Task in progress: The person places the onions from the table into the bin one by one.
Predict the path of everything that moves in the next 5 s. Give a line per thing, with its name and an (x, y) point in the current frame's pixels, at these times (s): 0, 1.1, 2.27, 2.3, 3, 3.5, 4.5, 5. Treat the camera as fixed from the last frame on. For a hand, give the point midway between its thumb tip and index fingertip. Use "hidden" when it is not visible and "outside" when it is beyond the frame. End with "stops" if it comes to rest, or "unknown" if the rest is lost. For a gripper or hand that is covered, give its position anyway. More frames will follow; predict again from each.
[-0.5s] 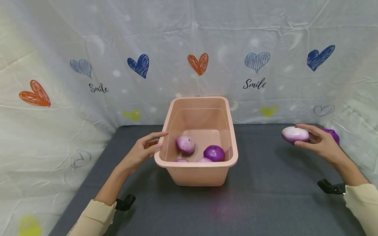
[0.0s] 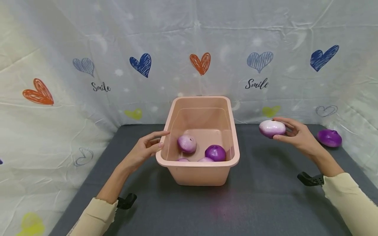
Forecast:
pale purple-white onion: (272, 128) (242, 114) (197, 147) stops
right hand: (260, 127) (230, 113) (233, 119) (235, 119) (281, 130) (304, 136) (317, 135) (316, 132)

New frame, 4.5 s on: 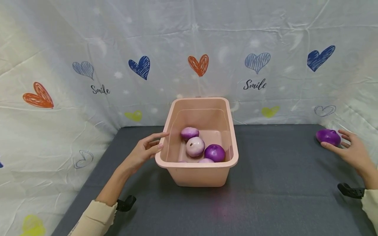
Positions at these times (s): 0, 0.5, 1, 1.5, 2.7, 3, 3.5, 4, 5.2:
dark purple onion: (328, 137) (328, 137) (329, 137) (327, 137) (321, 136) (314, 135) (297, 129) (270, 126) (221, 119)
right hand: (316, 135) (315, 132) (314, 132) (310, 134) (306, 132) (302, 132) (286, 129) (262, 125) (216, 116)

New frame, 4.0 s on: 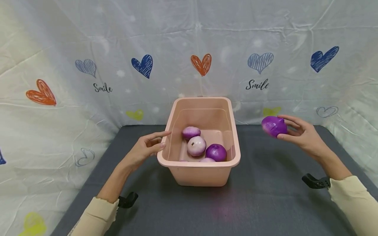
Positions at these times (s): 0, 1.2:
dark purple onion: (274, 127) (225, 118)
right hand: (264, 125) (218, 116)

